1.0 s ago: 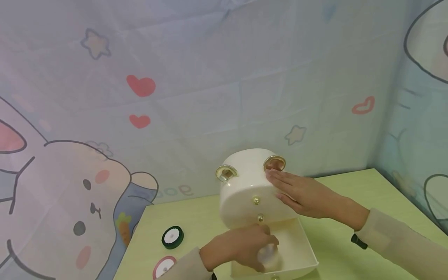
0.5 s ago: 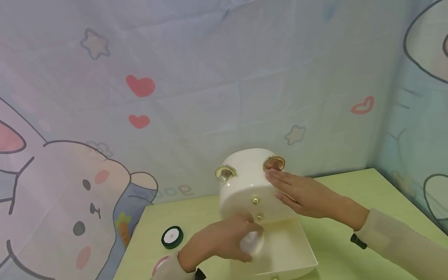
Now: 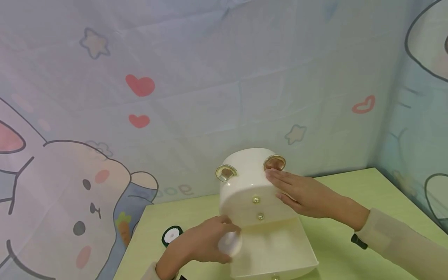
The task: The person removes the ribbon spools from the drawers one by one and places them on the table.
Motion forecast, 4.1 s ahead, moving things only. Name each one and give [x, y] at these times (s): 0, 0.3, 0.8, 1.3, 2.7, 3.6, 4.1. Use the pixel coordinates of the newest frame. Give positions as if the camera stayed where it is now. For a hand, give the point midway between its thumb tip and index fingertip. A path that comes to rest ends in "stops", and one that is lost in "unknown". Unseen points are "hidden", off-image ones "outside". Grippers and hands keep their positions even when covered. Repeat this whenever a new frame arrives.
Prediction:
cream ribbon spool: [230, 243] [215, 241] [205, 241] [202, 245] [200, 246] [200, 245] hidden
left hand: [233, 241] [219, 238] [210, 237] [206, 239] [203, 241] [209, 233] [216, 233]

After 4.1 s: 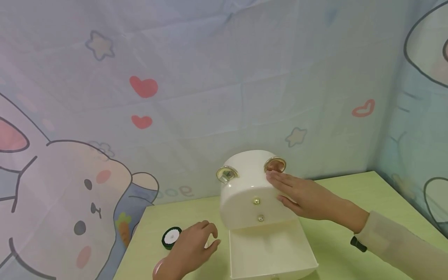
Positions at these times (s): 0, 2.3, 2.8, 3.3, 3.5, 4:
cream plastic drawer with gold knob: [272, 252] hidden hidden [268, 247] [269, 245] [268, 242]

